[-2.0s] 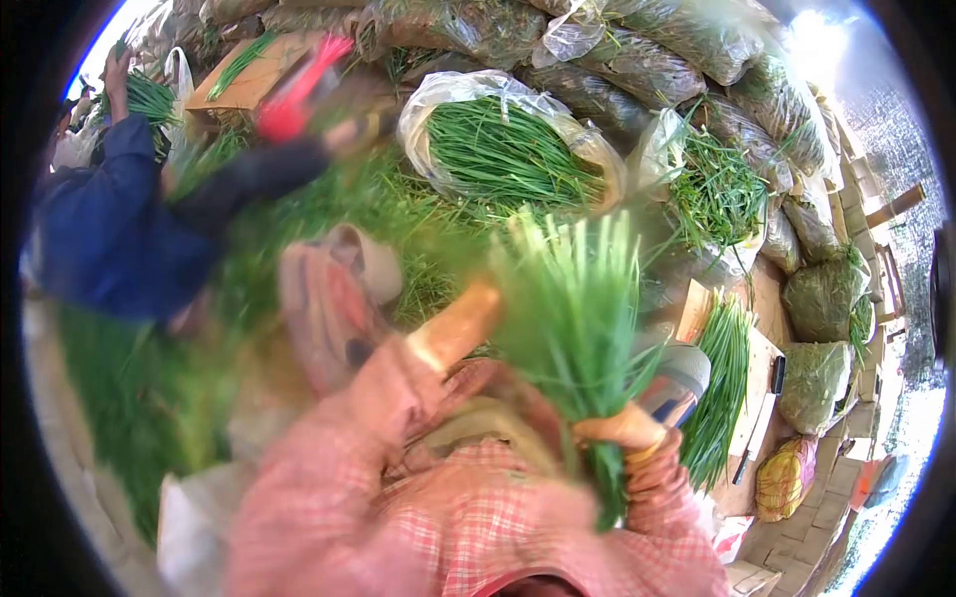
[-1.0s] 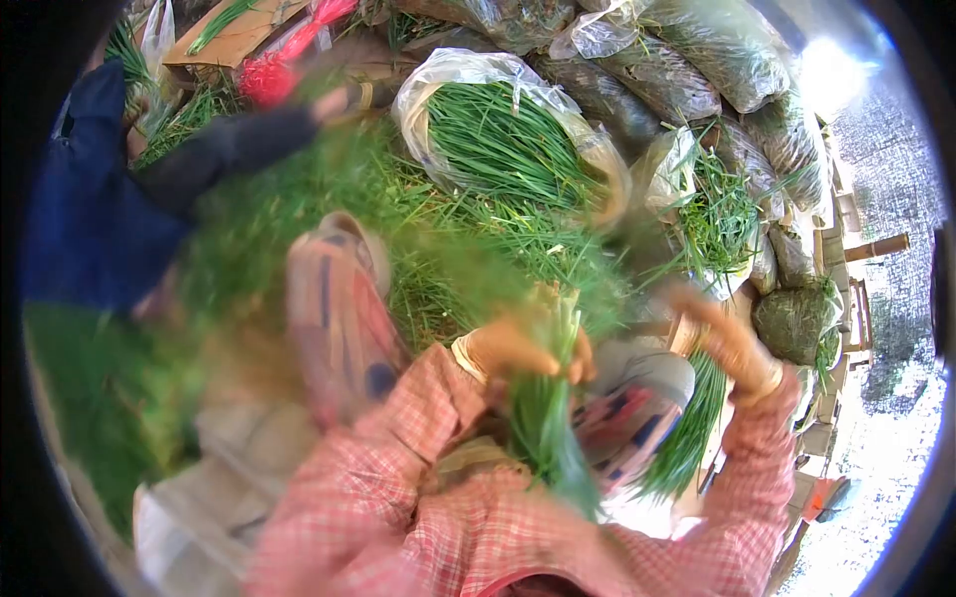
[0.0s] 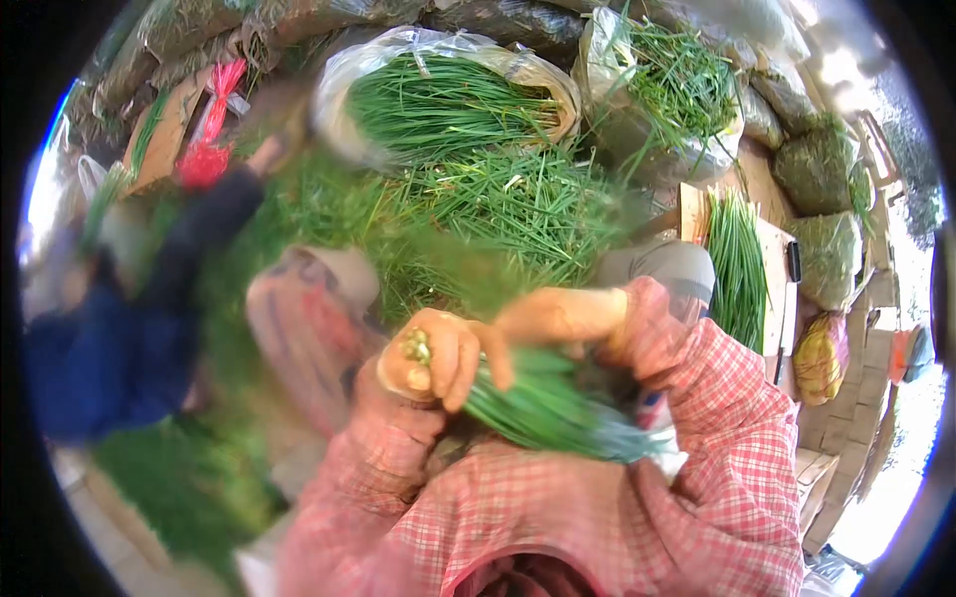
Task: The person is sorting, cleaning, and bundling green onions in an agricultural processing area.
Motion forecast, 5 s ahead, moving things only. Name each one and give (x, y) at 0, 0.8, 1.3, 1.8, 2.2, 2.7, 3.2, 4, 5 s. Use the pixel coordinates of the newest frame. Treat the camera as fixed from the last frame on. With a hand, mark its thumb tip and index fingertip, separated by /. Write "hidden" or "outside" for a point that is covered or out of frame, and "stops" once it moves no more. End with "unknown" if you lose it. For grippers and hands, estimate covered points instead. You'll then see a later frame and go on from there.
bunch of green onions: (538, 403) (280, 182) (279, 202) (361, 244) (268, 267) (573, 194) (620, 190) (543, 215) (605, 234)
left hand: (412, 387)/(435, 390) (142, 347)/(154, 329) (122, 394)/(137, 367) (149, 349)/(172, 350) (119, 372)/(143, 370) (628, 441)/(624, 437) (592, 404)/(558, 321) (491, 359)/(458, 328) (493, 331)/(482, 316)
right hand: (516, 334)/(496, 347) (650, 269)/(669, 214) (550, 223)/(547, 188) (370, 321)/(359, 298) (600, 224)/(614, 170) (589, 326)/(472, 281) (560, 319)/(549, 276) (524, 429)/(511, 408) (612, 345)/(590, 331)

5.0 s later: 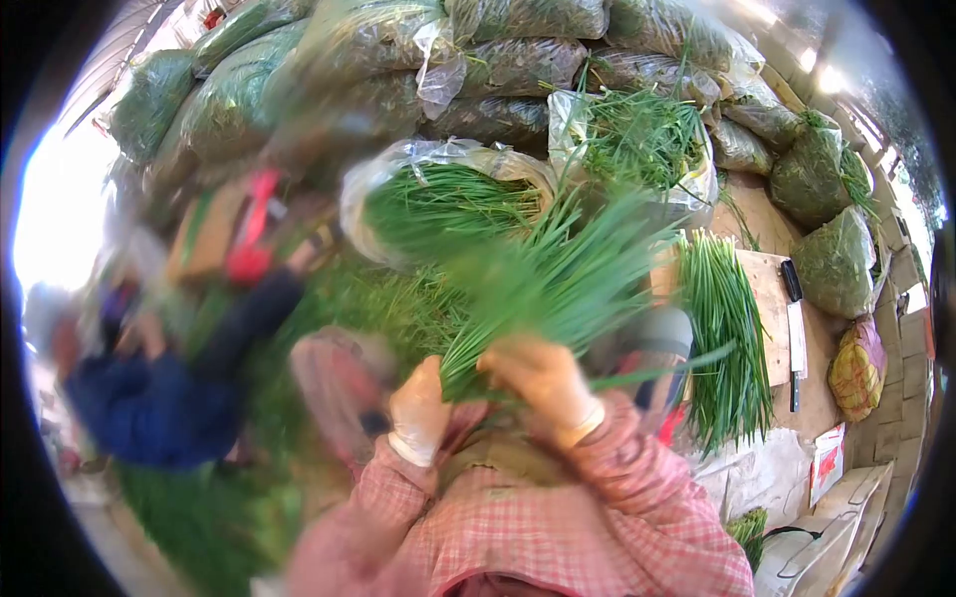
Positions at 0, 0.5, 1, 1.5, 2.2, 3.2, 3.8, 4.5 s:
bunch of green onions: (535, 298) (488, 265) (804, 256) (799, 288) (805, 298) (744, 350) stops
left hand: (452, 381)/(440, 369) (404, 322)/(396, 297) (671, 202)/(684, 199) (764, 236)/(763, 213) (710, 266)/(715, 248) (711, 319)/(719, 312) (721, 306)/(724, 304) (734, 269)/(735, 268)
right hand: (494, 372)/(484, 365) (516, 420)/(496, 380) (713, 270)/(744, 174) (796, 310)/(820, 263) (798, 296)/(810, 264) (741, 345)/(756, 328) stops

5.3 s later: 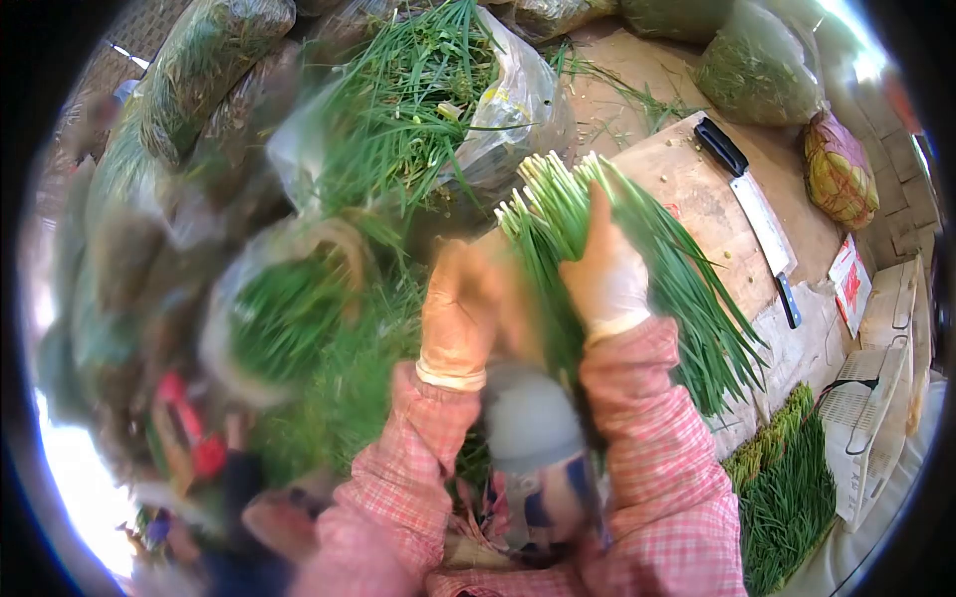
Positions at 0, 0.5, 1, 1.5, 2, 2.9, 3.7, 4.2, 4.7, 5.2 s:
bunch of green onions: (575, 261) (553, 259) (545, 266) hidden hidden hidden hidden hidden hidden hidden
single green onion stalk: hidden (452, 216) (373, 281) hidden hidden hidden hidden hidden hidden hidden
left hand: (455, 248)/(462, 259) (364, 210)/(374, 216) (240, 257)/(239, 259) (168, 265)/(169, 270) (452, 261)/(436, 208) (593, 324)/(592, 307) (594, 320)/(587, 304) (599, 314)/(618, 280) (607, 314)/(619, 286) (530, 283)/(493, 242)
right hand: (571, 261)/(602, 185) (544, 267)/(573, 207) (527, 275)/(563, 203) (465, 336)/(442, 340) (574, 187)/(576, 185) (679, 357)/(676, 340) (641, 306)/(644, 292) (614, 293)/(626, 295) (845, 404)/(844, 409) (632, 198)/(659, 171)

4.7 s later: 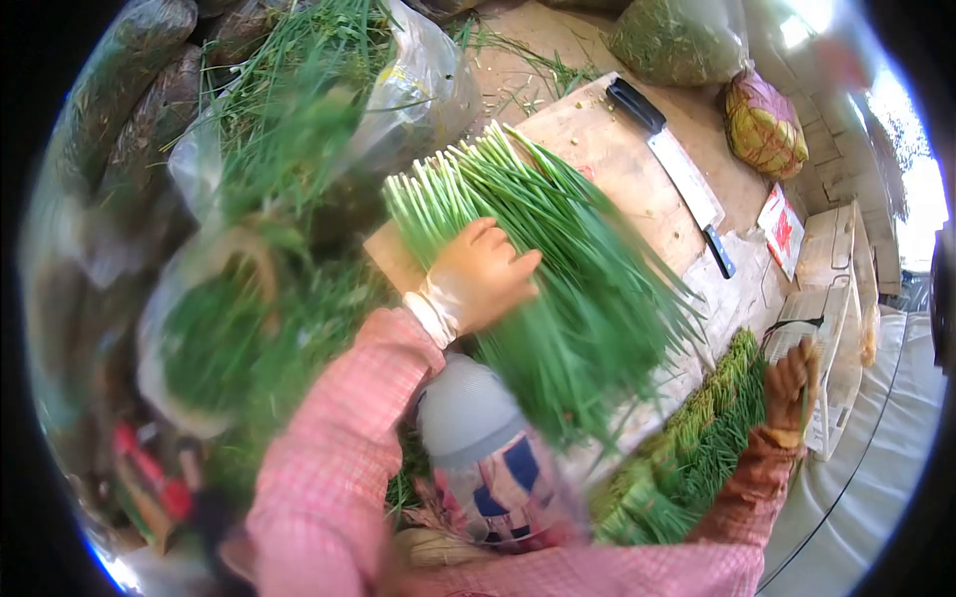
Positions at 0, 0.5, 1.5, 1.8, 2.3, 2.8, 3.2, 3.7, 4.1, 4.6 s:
bunch of green onions: hidden hidden hidden hidden (244, 338) (217, 381) (208, 441) (244, 495) (197, 516) (225, 563)
left hand: (525, 289)/(534, 258) (438, 267)/(394, 229) (252, 380)/(257, 360) (248, 401)/(254, 384) (255, 377)/(261, 360) (229, 375)/(235, 354) (221, 460)/(226, 426) (307, 526)/(308, 514) (340, 571)/(291, 557) unknown
right hand: (796, 350)/(796, 355) (541, 164)/(569, 133) (221, 322)/(192, 292) (254, 297)/(223, 273) (254, 302)/(242, 289) (244, 384)/(229, 353) (201, 367)/(205, 350) (259, 523)/(261, 487) (269, 580)/(243, 537) outside/(290, 574)

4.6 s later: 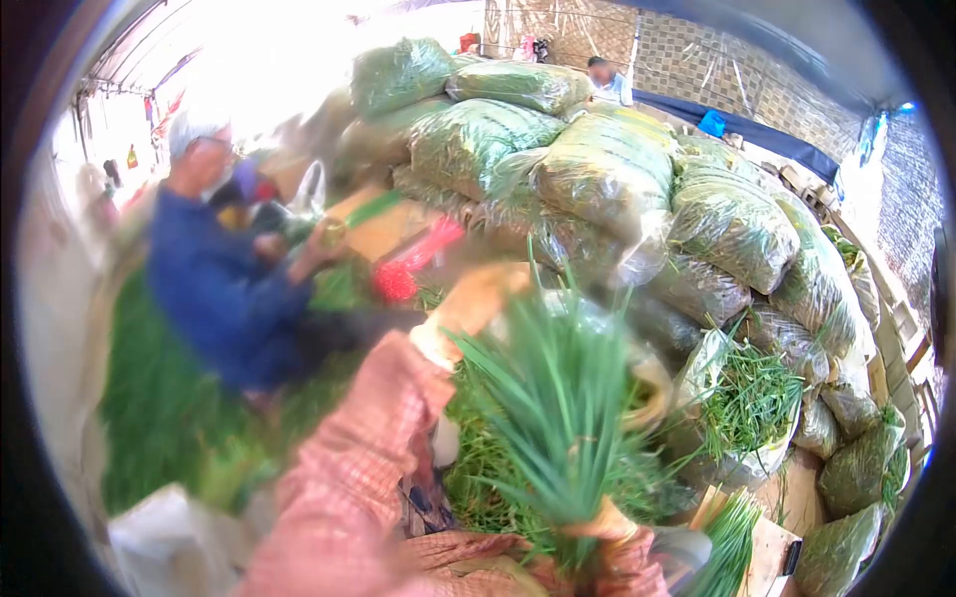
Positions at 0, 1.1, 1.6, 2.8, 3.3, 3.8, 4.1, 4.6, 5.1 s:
bunch of green onions: (568, 433) (646, 474) (636, 472) (733, 448) (631, 451) (644, 426) (618, 426) (588, 443) (445, 439)
left hand: (516, 281)/(527, 272) (275, 160)/(272, 160) (684, 328)/(680, 332) (607, 366)/(625, 311) (656, 392)/(670, 376) (663, 370)/(658, 398) (637, 382)/(641, 395) (624, 404)/(621, 400) (460, 366)/(445, 407)
right hand: (560, 524)/(562, 490) (597, 571)/(594, 531) (595, 576)/(599, 538) (675, 532)/(682, 494) (616, 530)/(608, 495) (660, 490)/(666, 462) (652, 499)/(663, 478) (559, 468)/(612, 409) (530, 499)/(538, 480)

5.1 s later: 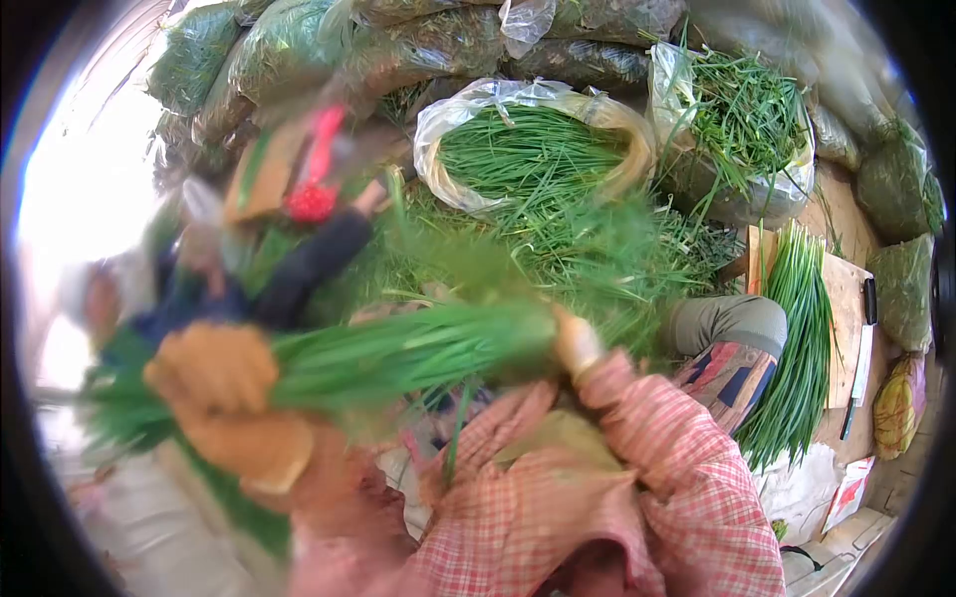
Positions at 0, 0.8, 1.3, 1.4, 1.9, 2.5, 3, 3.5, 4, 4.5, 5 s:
bunch of green onions: (358, 361) (374, 349) (428, 387) (419, 369) (420, 349) (448, 373) (401, 360) (432, 375) (404, 397) (434, 382) (410, 395)
left hand: (156, 364)/(209, 401) (147, 225)/(159, 276) (283, 384)/(295, 386) (292, 397)/(296, 394) (317, 429)/(325, 416) (341, 429)/(345, 418) (337, 432)/(343, 429) (324, 441)/(335, 447) (292, 449)/(313, 460) (312, 453)/(325, 447) (311, 451)/(326, 443)
right hand: (547, 333)/(543, 307) (473, 335)/(421, 290) (600, 317)/(581, 318) (698, 255)/(683, 259) (433, 381)/(437, 353) (670, 298)/(661, 290) (414, 341)/(426, 304) (703, 236)/(688, 240) (440, 346)/(462, 332) (605, 268)/(609, 273) (444, 349)/(466, 345)

